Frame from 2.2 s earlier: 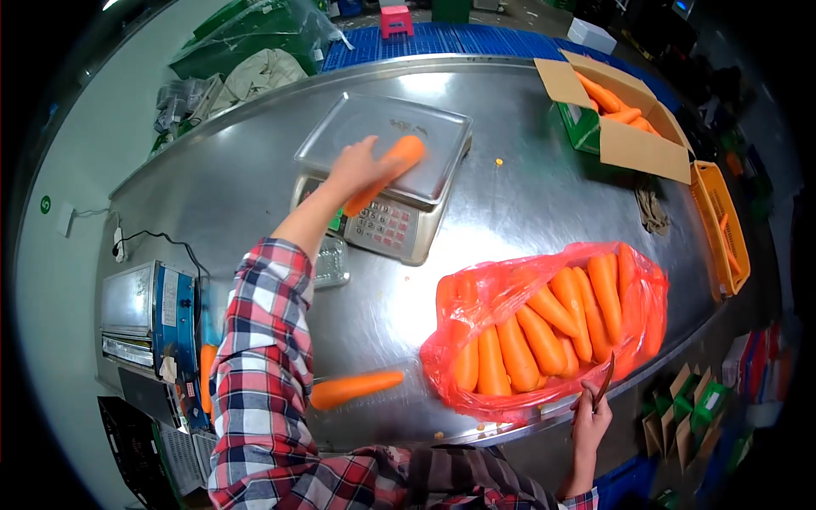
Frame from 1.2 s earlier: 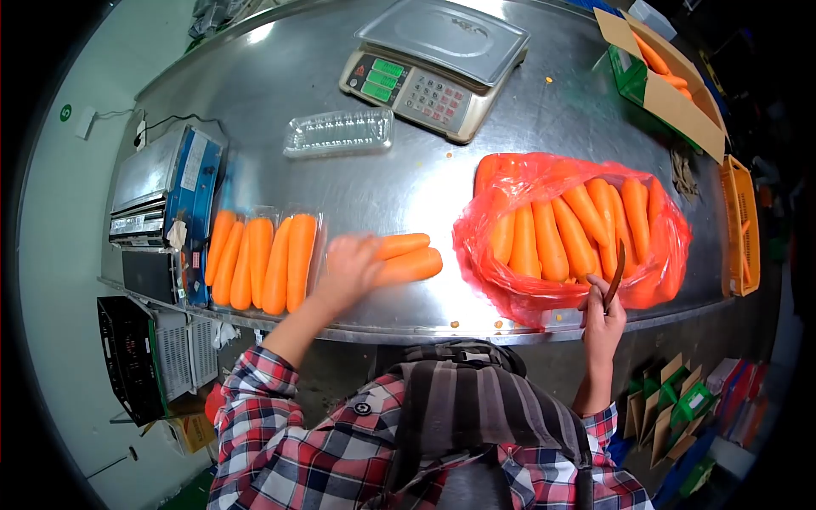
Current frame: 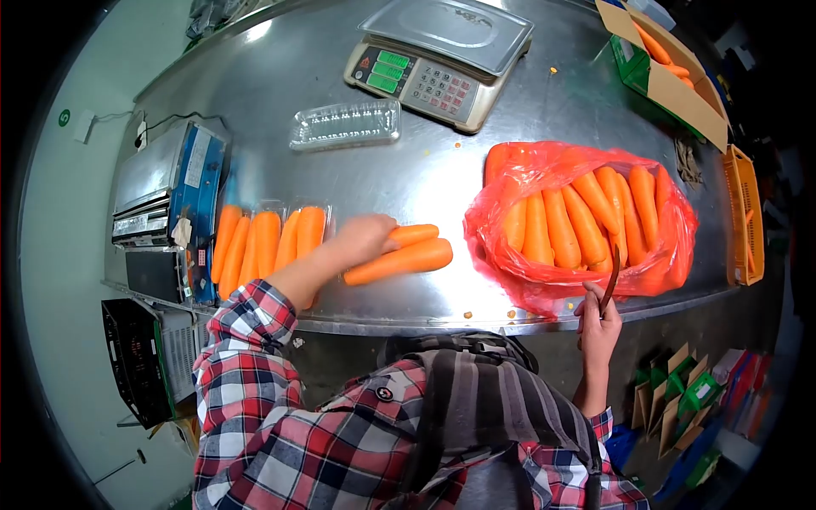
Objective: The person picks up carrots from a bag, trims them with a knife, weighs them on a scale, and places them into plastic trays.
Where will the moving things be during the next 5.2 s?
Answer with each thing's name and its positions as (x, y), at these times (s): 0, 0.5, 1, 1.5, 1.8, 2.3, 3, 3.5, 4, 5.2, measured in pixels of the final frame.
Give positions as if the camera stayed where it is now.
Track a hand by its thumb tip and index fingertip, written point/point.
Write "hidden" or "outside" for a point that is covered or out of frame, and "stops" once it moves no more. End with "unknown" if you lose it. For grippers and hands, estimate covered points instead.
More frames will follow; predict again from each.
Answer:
curved knife: (608, 288) (603, 279) (604, 289) (595, 289) (587, 289) (622, 308) (655, 327) (640, 341) (625, 311) (699, 244)
thick carrot: (402, 261) (414, 225) (304, 170) (256, 183) stops
slender carrot: (398, 237) (400, 204) (297, 154) (252, 167) stops
clear plastic tray: (398, 254) (403, 218) (302, 164) (256, 177) stops
stack of clear plastic trays: (344, 125) (344, 125) (344, 125) (336, 123) (385, 188) (514, 76) (556, 121) (568, 111) stops
clear plastic tray: hidden hidden hidden hidden hidden hidden hidden (599, 97) (449, 255) hidden
long carrot: hidden hidden hidden hidden hidden hidden (601, 202) (601, 202) (601, 202) (672, 213)
left hand: (395, 236)/(396, 219) (400, 249)/(422, 198) (297, 185)/(304, 152) (337, 141)/(337, 140) (375, 209)/(380, 204) (513, 84)/(520, 74) (544, 129)/(542, 127) (566, 127)/(574, 119) (517, 245)/(518, 228) (694, 180)/(682, 158)
right hand: (590, 296)/(586, 286) (583, 286)/(577, 278) (583, 294)/(579, 285) (573, 295)/(569, 286) (570, 297)/(569, 285) (610, 325)/(611, 312) (645, 330)/(644, 322) (629, 340)/(628, 330) (615, 316)/(611, 305) (701, 257)/(686, 236)

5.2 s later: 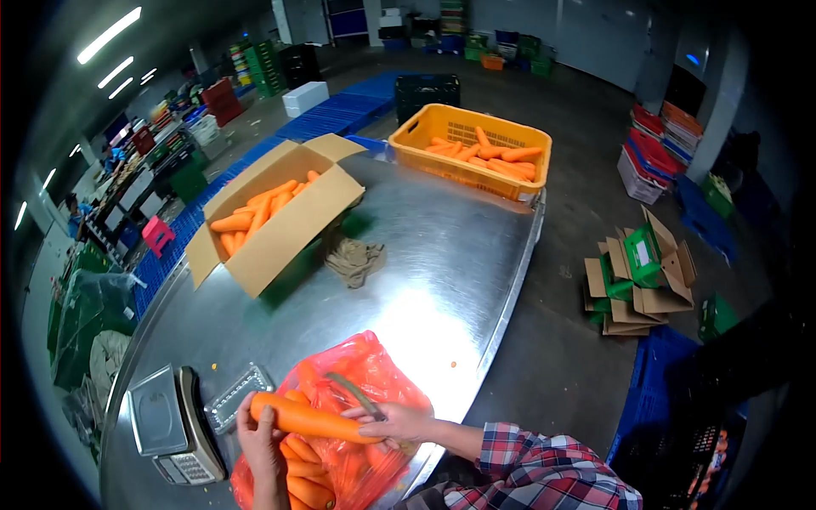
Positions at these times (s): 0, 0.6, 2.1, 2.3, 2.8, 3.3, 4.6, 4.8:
curved knife: (362, 399) (426, 224) outside outside outside (324, 509) (369, 295) (367, 377)
red plastic bag of carrots: (338, 427) (334, 445) (326, 450) stops
left hand: (263, 408)/(252, 394) (223, 456)/(228, 447) outside outside outside outside outside/(251, 506) (259, 506)/(259, 496)
right hand: (362, 425)/(346, 412) (408, 224)/(397, 224) outside outside outside outside/(310, 506) (353, 315)/(353, 301) (329, 481)/(310, 460)

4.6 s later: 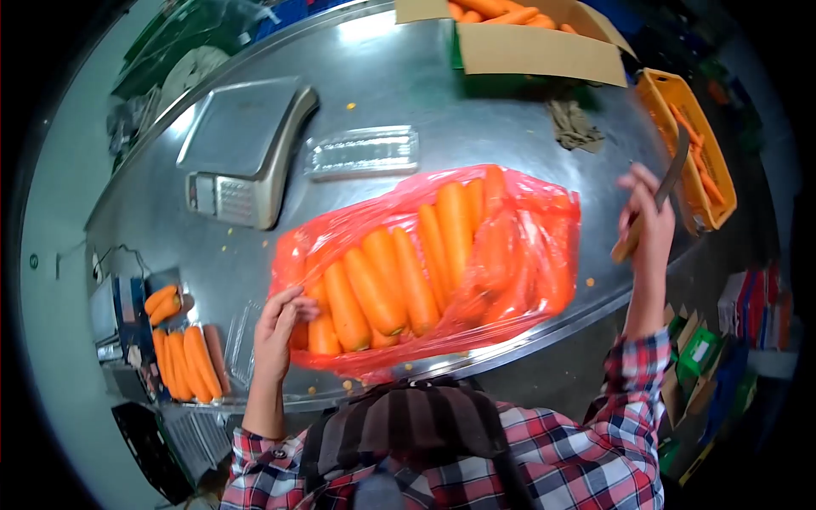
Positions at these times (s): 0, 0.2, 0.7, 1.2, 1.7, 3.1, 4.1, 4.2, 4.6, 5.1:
curved knife: (663, 189) (608, 249) (443, 373) (477, 374) (381, 360) (481, 326) (472, 338) (463, 329) (459, 319) (441, 322)
tapered carrot: (375, 291) (375, 291) (375, 291) (384, 290) (351, 359) (246, 362) (218, 165) (213, 168) (202, 165) (207, 295)
left hand: (292, 308)/(302, 291) (314, 295)/(323, 282) (357, 290)/(376, 279) (367, 303)/(395, 283) (354, 378)/(347, 330) (224, 336)/(269, 352) (206, 147)/(194, 138) (176, 144)/(171, 138) (213, 146)/(203, 148) (224, 311)/(205, 287)
right hand: (640, 189)/(633, 174) (468, 323)/(467, 284) (446, 386)/(455, 365) (457, 387)/(459, 370) (407, 384)/(405, 348) (462, 343)/(458, 325) (452, 349)/(446, 337) (444, 340)/(439, 329) (440, 334)/(434, 324) (418, 338)/(414, 326)

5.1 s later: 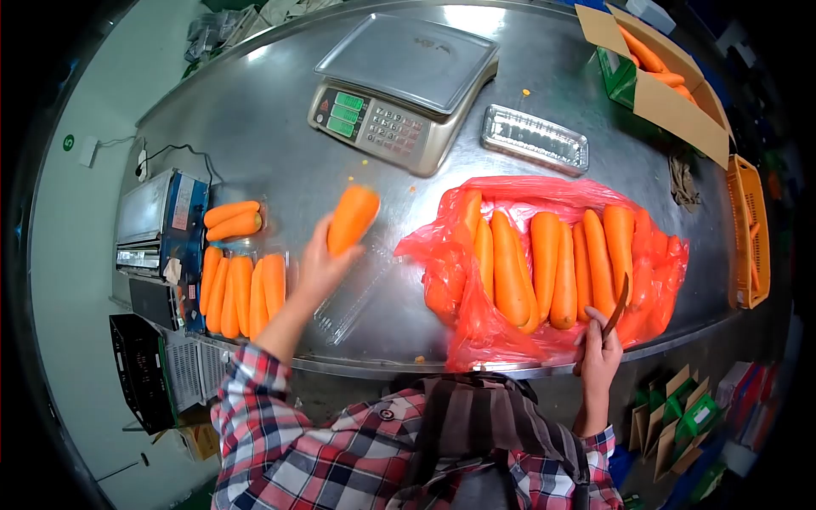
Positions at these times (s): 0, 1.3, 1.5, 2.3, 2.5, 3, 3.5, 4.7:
curved knife: (616, 312) (608, 366) (610, 374) (597, 340) (578, 364) (582, 349) (544, 346) (642, 333)
tapered carrot: (351, 222) hidden hidden (343, 302) stops
medium carrot: (620, 249) (620, 249) (617, 255) (515, 320) (521, 363) (507, 365) (515, 302) (429, 78)
left hand: (360, 247)/(339, 212) (584, 313)/(601, 307) (615, 264)/(632, 260) (530, 339)/(539, 307) (518, 402)/(527, 351) (519, 397)/(537, 346) (501, 287)/(527, 272) (429, 59)/(416, 49)
right hand: (593, 323)/(587, 312) (591, 381)/(593, 366) (598, 383)/(597, 372) (587, 358)/(577, 339) (568, 372)/(568, 347) (575, 355)/(577, 337) (552, 359)/(590, 328) (629, 339)/(631, 328)

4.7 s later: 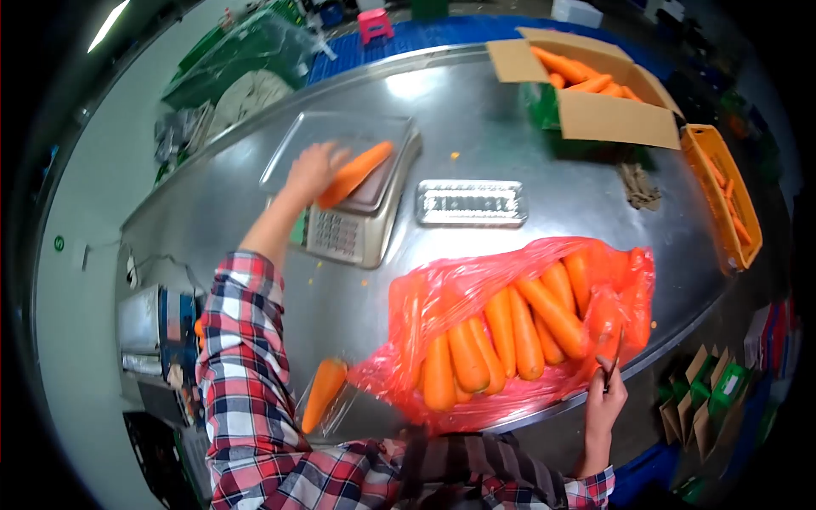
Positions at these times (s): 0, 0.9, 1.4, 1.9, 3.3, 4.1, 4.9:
curved knife: (612, 363) (608, 370) (574, 374) (565, 388) (575, 384) (597, 381) (549, 392)
clear plastic tray: (328, 398) (328, 398) (328, 398) (328, 398) (250, 301) (263, 302) (263, 302)
tapered carrot: (323, 394) (323, 394) (323, 394) (323, 394) (252, 289) (252, 302) (252, 302)
medium carrot: (354, 175) (336, 169) (260, 375) (299, 380) (241, 307) (265, 303) (265, 303)
left hand: (346, 160)/(335, 151) (329, 191)/(314, 172) (259, 374)/(255, 362) (313, 387)/(293, 371) (276, 288)/(252, 270) (443, 220)/(443, 218) (351, 389)/(344, 372)
right hand: (599, 373)/(599, 362) (585, 382)/(583, 370) (551, 387)/(547, 374) (545, 403)/(538, 391) (553, 395)/(550, 386) (583, 393)/(579, 382) (546, 405)/(550, 391)

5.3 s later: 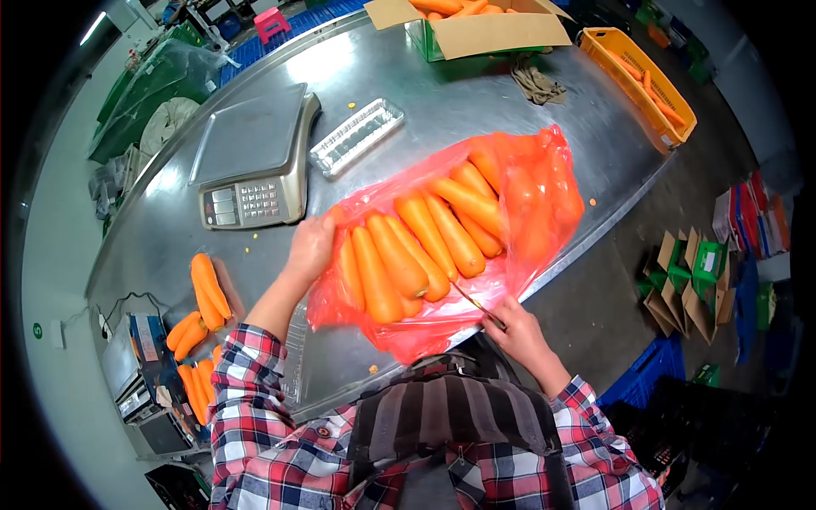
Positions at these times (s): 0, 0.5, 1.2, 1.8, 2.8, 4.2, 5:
curved knife: (482, 310) (470, 352) (502, 298) (452, 286) (428, 267) (509, 258) (512, 288)
stout carrot: (396, 256) (396, 256) (400, 275) (422, 289) (375, 259) (280, 343) (264, 142)
left hand: (330, 230)/(330, 228) (375, 269)/(384, 253) (398, 285)/(418, 269) (432, 316)/(420, 260) (341, 240)/(361, 226) (262, 318)/(283, 305) (266, 162)/(249, 134)
right hand: (487, 324)/(490, 316) (472, 354)/(464, 340) (492, 316)/(483, 304) (480, 299)/(466, 260) (463, 280)/(448, 243) (495, 277)/(487, 267) (505, 291)/(501, 275)

